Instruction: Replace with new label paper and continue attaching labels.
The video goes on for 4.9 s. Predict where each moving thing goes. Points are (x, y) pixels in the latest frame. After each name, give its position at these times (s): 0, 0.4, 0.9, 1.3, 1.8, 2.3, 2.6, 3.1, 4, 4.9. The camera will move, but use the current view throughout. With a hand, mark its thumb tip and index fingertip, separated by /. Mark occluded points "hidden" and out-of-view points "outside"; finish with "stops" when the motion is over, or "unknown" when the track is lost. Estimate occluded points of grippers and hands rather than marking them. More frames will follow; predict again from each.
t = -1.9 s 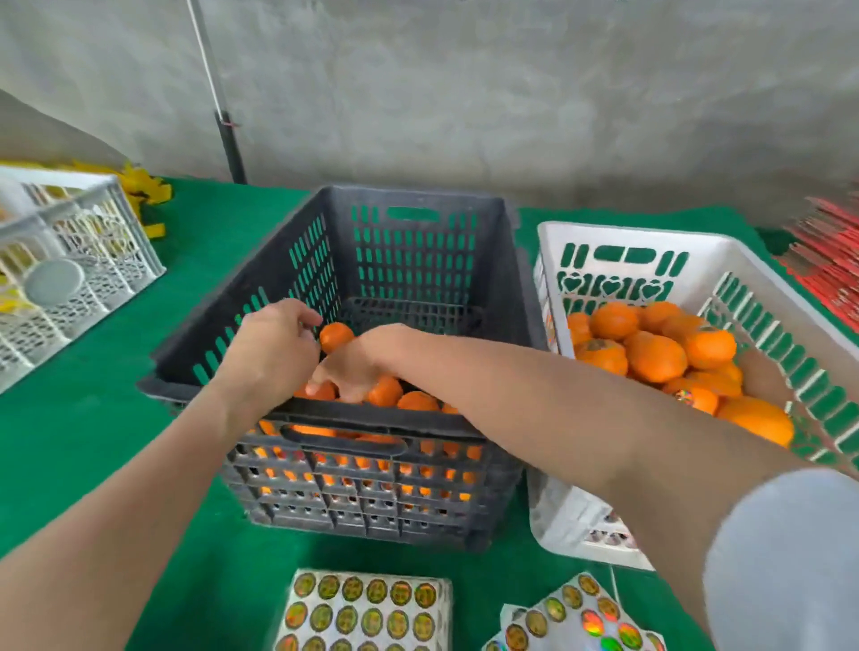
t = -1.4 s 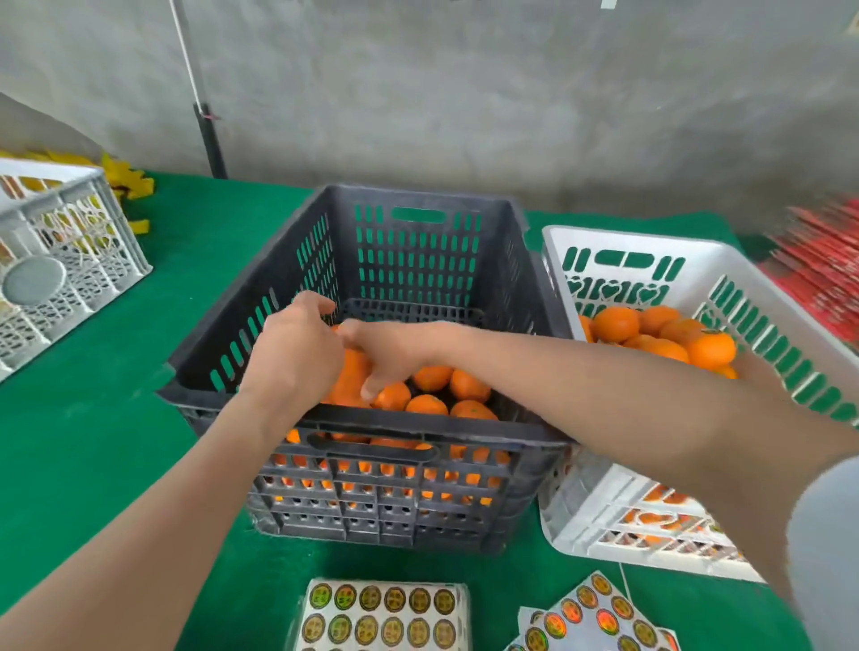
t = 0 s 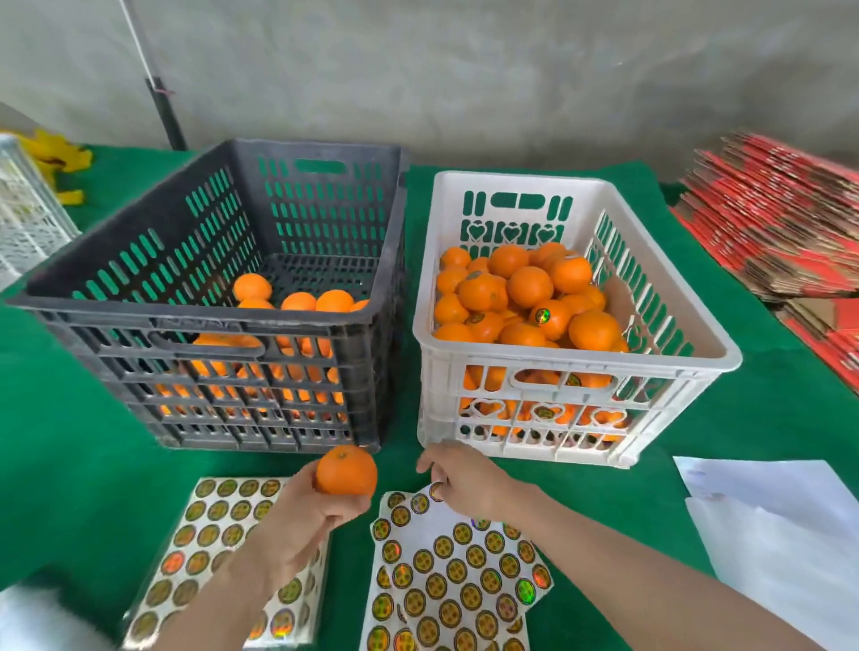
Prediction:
orange: (346, 474) (398, 490) (402, 475) (407, 477) (411, 477) (413, 466) (424, 455) (432, 455) (530, 235) hidden
partly used sticker sheet: (460, 566) (476, 555) (474, 570) (468, 589) (468, 588) (460, 547) stops
round gold sticker: hidden hidden hidden (420, 524) (423, 527) (472, 469) (449, 472) (445, 461) (542, 230) hidden
left hand: (375, 518)/(356, 472) (410, 513)/(414, 481) (415, 486)/(423, 472) (418, 474)/(427, 475) (424, 492)/(433, 484) (427, 528)/(434, 447) (436, 431)/(448, 436) (442, 429)/(461, 434) (476, 304)/(466, 324) (271, 253)/(268, 242)
right hand: (438, 481)/(416, 463) (468, 464)/(452, 455) (417, 499)/(419, 500) (420, 503)/(422, 504) (426, 513)/(422, 520) (472, 466)/(468, 473) (443, 458)/(444, 466) (439, 446)/(446, 448) (514, 249)/(546, 209) (332, 206)/(326, 191)

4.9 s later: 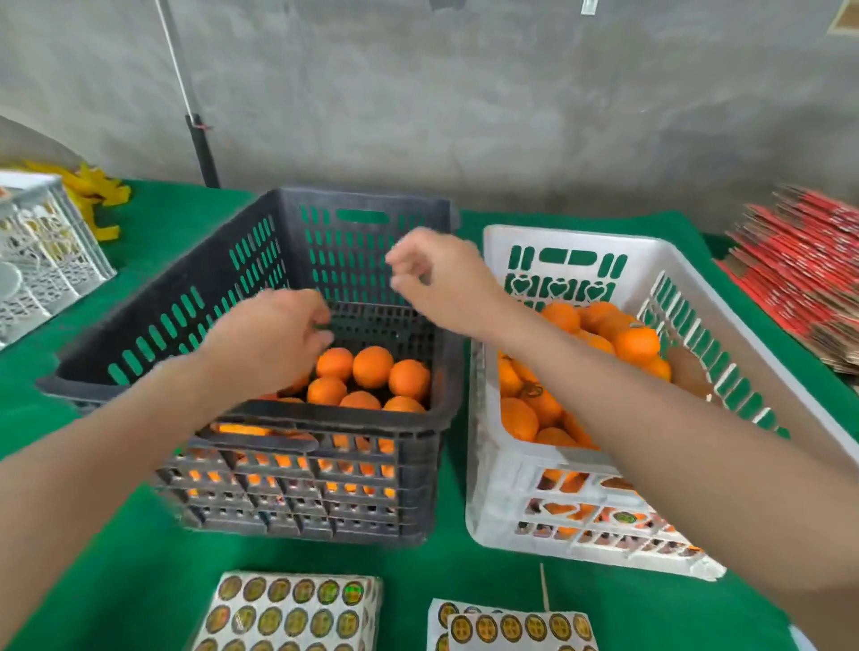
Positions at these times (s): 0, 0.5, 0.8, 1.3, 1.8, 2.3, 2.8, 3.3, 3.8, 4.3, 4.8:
orange: hidden hidden (343, 346) (522, 500) (439, 582) (491, 628) (474, 600) (479, 620) (494, 581) (516, 592) (642, 395)
partly used sticker sheet: (521, 634) (521, 634) (521, 634) (521, 634) outside outside outside (512, 625) stops
round gold sticker: hidden hidden hidden hidden hidden hidden outside (537, 634) (536, 626) (537, 617) (674, 415)
left hand: (327, 325)/(323, 310) (287, 325)/(276, 311) (277, 319)/(273, 297) (569, 508)/(548, 454) (472, 601)/(446, 571) (519, 638)/(507, 606) (507, 598)/(490, 577) (518, 650)/(487, 593) (487, 543)/(513, 551) (508, 552)/(528, 549) (591, 366)/(611, 365)
right hand: (397, 277)/(390, 260) (314, 432)/(325, 440) (355, 382)/(327, 300) (473, 558)/(542, 446) (499, 636)/(516, 587) (512, 583)/(512, 563) (492, 631)/(499, 624) (533, 622)/(534, 641) (525, 607)/(532, 623) (516, 591)/(540, 556) (585, 422)/(651, 351)

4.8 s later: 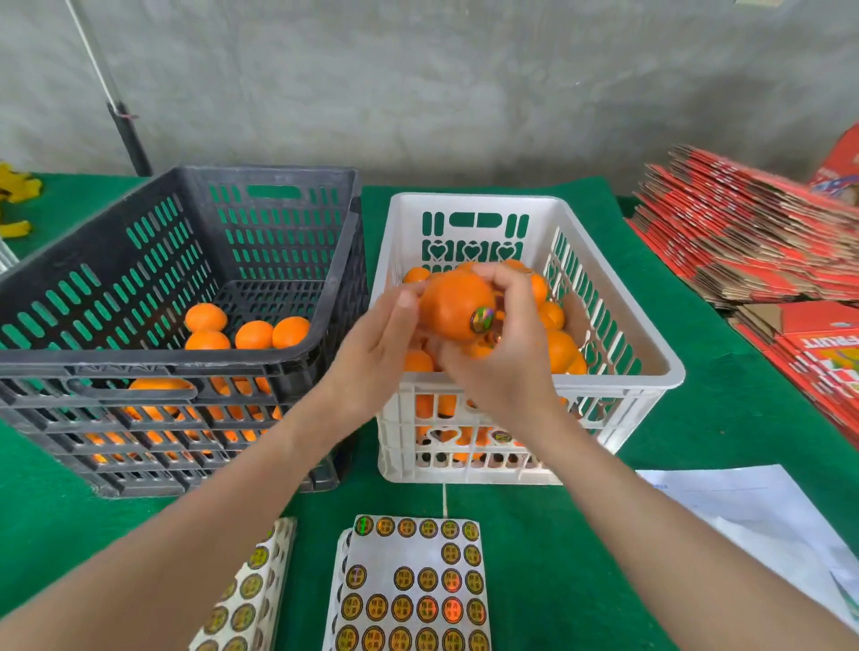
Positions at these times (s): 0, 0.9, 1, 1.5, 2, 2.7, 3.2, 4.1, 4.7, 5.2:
orange: (458, 306) (475, 322) stops
orange: hidden hidden hidden (308, 372) (237, 292) (352, 442) (375, 505) (396, 475) (399, 489) (394, 497)
partly used sticker sheet: (413, 588) (413, 588) (413, 588) (413, 588) (413, 588) (413, 588) (410, 605) (377, 601) (379, 613) (452, 579)
round gold sticker: hidden hidden hidden hidden hidden hidden hidden (421, 519) (424, 535) (458, 499)
left hand: (418, 287)/(448, 290) (293, 267)/(310, 242) (203, 286)/(214, 271) (199, 299)/(206, 293) (188, 285)/(187, 267) (368, 430)/(377, 414) (405, 524)/(390, 497) (401, 478)/(423, 457) (402, 495)/(424, 470) (405, 545)/(418, 479)
right hand: (428, 339)/(467, 270) (440, 233)/(454, 203) (364, 225)/(370, 202) (293, 375)/(293, 370) (244, 316)/(218, 255) (378, 446)/(379, 405) (459, 533)/(461, 516) (420, 520)/(422, 504) (427, 530)/(432, 541) (464, 497)/(458, 506)

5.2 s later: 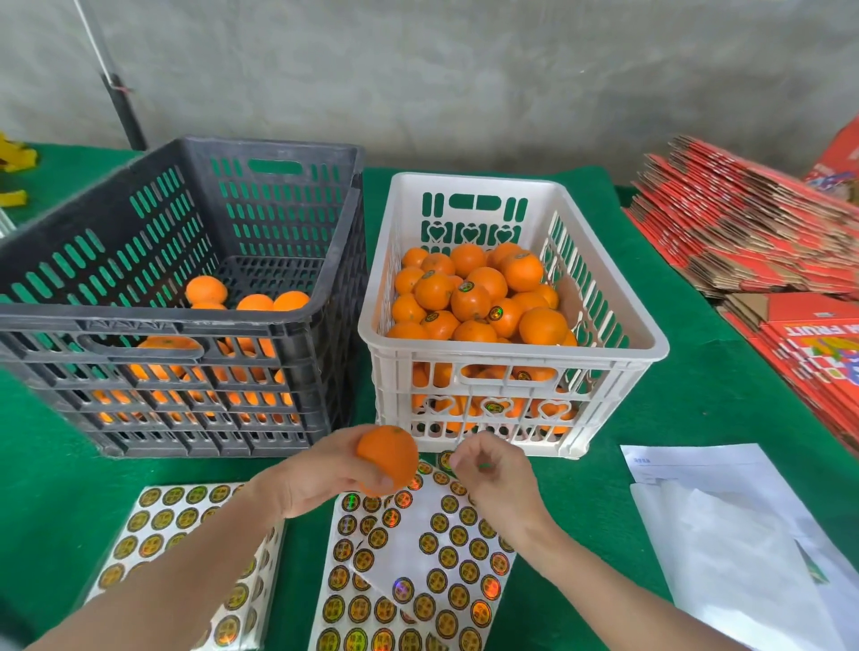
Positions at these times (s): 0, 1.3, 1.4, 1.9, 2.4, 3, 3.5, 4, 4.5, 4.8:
orange: (387, 458) (402, 401) (422, 367) hidden hidden hidden (480, 286) (447, 296) (442, 292) (447, 284)
round gold sticker: (447, 462) (414, 403) (442, 375) hidden hidden hidden hidden (475, 242) (457, 237) (482, 217)
left hand: (396, 499)/(410, 444) (401, 362)/(436, 371) (415, 315)/(447, 331) (457, 304)/(446, 299) (451, 302)/(437, 306) (451, 310)/(440, 323) (485, 239)/(497, 258) (467, 249)/(473, 248) (456, 244)/(455, 236) (444, 220)/(451, 239)
right hand: (453, 460)/(448, 467) (376, 444)/(388, 352) (391, 408)/(408, 320) (532, 289)/(541, 250) (539, 268)/(541, 225) (552, 307)/(526, 249) (466, 321)/(498, 187) (503, 199)/(444, 235) (465, 236)/(460, 230) (483, 226)/(478, 224)

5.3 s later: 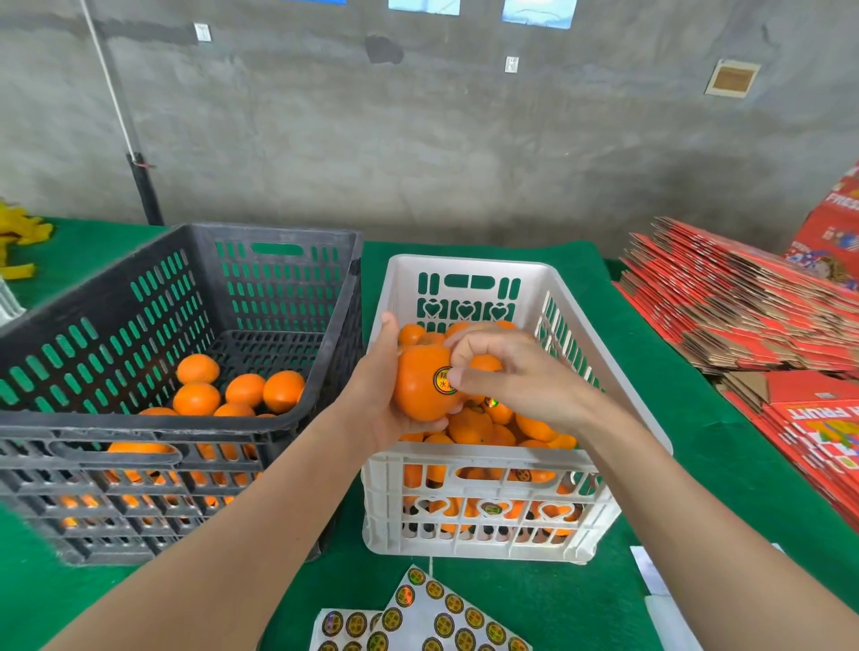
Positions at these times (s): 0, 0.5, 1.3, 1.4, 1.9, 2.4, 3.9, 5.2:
orange: (428, 381) (426, 386) (540, 368) (539, 369) (558, 384) stops
partly used sticker sheet: (440, 619) (440, 619) (440, 619) (440, 619) outside outside outside hidden
round gold sticker: hidden hidden hidden hidden hidden hidden (391, 631) (246, 286)
left hand: (390, 310)/(440, 355) (390, 316)/(438, 355) (425, 381)/(430, 378) (424, 381)/(429, 381) (424, 399)/(429, 391) (380, 439)/(391, 428) (380, 607)/(392, 599) unknown
right hand: (443, 373)/(452, 383) (431, 382)/(446, 317) (526, 379)/(538, 353) (521, 381)/(533, 345) (448, 599)/(454, 554) (429, 624)/(455, 596) (392, 618)/(392, 630) (269, 351)/(240, 277)

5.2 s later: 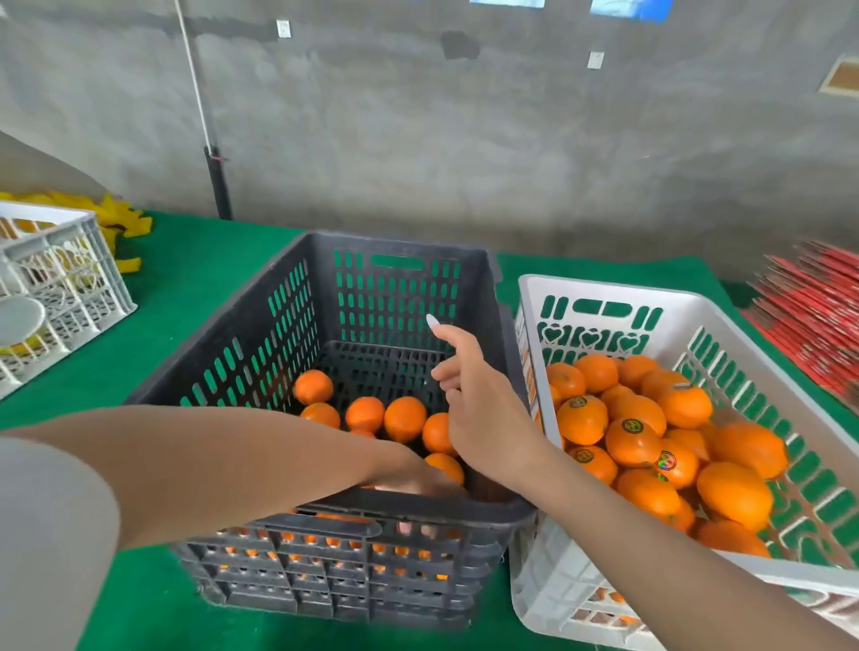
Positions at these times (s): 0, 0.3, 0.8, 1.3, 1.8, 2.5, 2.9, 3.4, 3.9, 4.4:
orange: hidden (428, 408) (453, 381) (598, 455) (619, 487) (627, 379) (618, 377) (607, 376) stops
orange: hidden hidden hidden hidden hidden hidden hidden hidden (351, 444) (496, 487)
round gold sticker: (432, 322) (475, 325) (524, 419) (632, 464) (623, 482) (621, 369) hidden hidden hidden hidden
right hand: (451, 398)/(429, 313) (476, 351)/(474, 323) (516, 402)/(530, 424) (618, 434)/(641, 459) (625, 496)/(624, 399) (611, 393)/(620, 365) (574, 333)/(573, 300) (421, 402)/(401, 376) (442, 378)/(421, 370) (584, 567)/(565, 563)

